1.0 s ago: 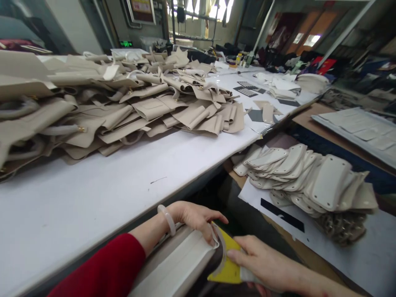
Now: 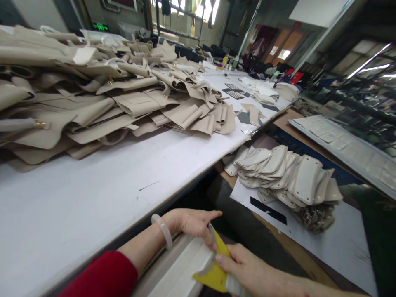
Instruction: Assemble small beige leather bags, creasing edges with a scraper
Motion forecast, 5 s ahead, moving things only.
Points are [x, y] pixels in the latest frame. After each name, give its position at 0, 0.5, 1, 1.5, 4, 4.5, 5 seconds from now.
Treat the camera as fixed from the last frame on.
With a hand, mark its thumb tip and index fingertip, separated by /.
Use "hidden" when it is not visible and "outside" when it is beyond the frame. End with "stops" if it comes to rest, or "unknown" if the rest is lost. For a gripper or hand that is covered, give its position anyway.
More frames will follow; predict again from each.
yellow scraper with white-wrapped handle: [222, 271] [204, 271] [258, 268] hidden hidden [214, 215] [214, 215]
small beige leather bag: [178, 271] [165, 293] outside [189, 294] [194, 276] [190, 280] [189, 283]
left hand: [219, 252]/[221, 212] [211, 219]/[206, 202] [207, 234]/[208, 229] [213, 229]/[212, 221] [198, 231]/[191, 252] [202, 235]/[192, 217] [201, 235]/[200, 211]
right hand: [215, 256]/[216, 269] [199, 248]/[195, 292] [244, 258]/[240, 291] unknown

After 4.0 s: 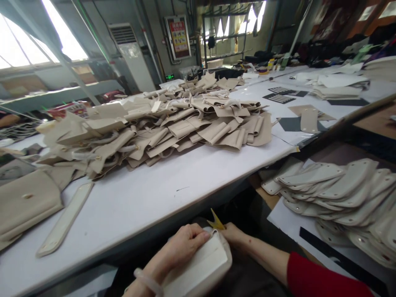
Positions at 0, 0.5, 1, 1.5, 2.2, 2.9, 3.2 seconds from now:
yellow scraper with white-wrapped handle: hidden [228, 225] [227, 225] [228, 227] [230, 241] [237, 255] [226, 222]
small beige leather bag: [201, 268] [198, 270] [194, 268] [193, 269] [193, 274] [184, 281] [185, 278]
left hand: [209, 233]/[203, 250] [212, 238]/[210, 222] [210, 236]/[214, 217] [210, 236]/[215, 219] [212, 238]/[215, 235] stops

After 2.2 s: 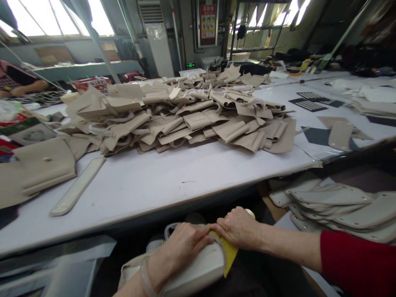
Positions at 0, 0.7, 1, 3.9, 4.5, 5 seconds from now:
yellow scraper with white-wrapped handle: [231, 246] [236, 262] [230, 227] [129, 253] [133, 251] [136, 253]
small beige leather bag: [189, 270] [179, 275] [180, 272] hidden [142, 282] [143, 282]
right hand: [213, 226]/[223, 230] [218, 236]/[232, 249] [229, 214]/[224, 234] [94, 280]/[125, 256] [96, 277]/[125, 256] [98, 275]/[129, 257]

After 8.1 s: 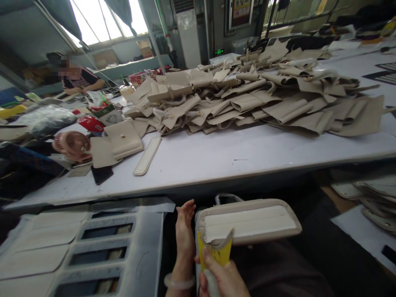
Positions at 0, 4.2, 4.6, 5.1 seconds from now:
yellow scraper with white-wrapped handle: [214, 266] [263, 147] stops
small beige leather bag: [247, 224] [250, 209] [247, 217] [246, 215]
beige base panel with four studs: hidden [260, 234] [252, 221] [250, 220]
left hand: [184, 204]/[198, 201] [217, 232]/[214, 242] [211, 217]/[204, 232] [208, 215]/[201, 231]
right hand: [205, 246]/[196, 267] [308, 218]/[302, 227] [292, 206]/[301, 223] [289, 206]/[299, 223]

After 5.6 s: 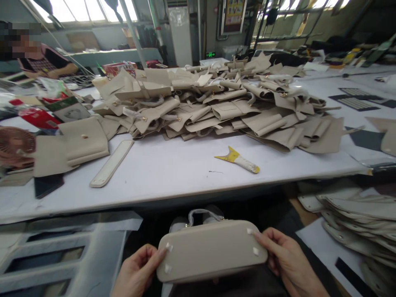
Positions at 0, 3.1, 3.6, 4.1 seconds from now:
small beige leather bag: [209, 243] [205, 244] [209, 240] [212, 256]
right hand: [257, 231]/[267, 248] [254, 229]/[263, 247] [255, 230]/[264, 246] [258, 236]/[244, 220]

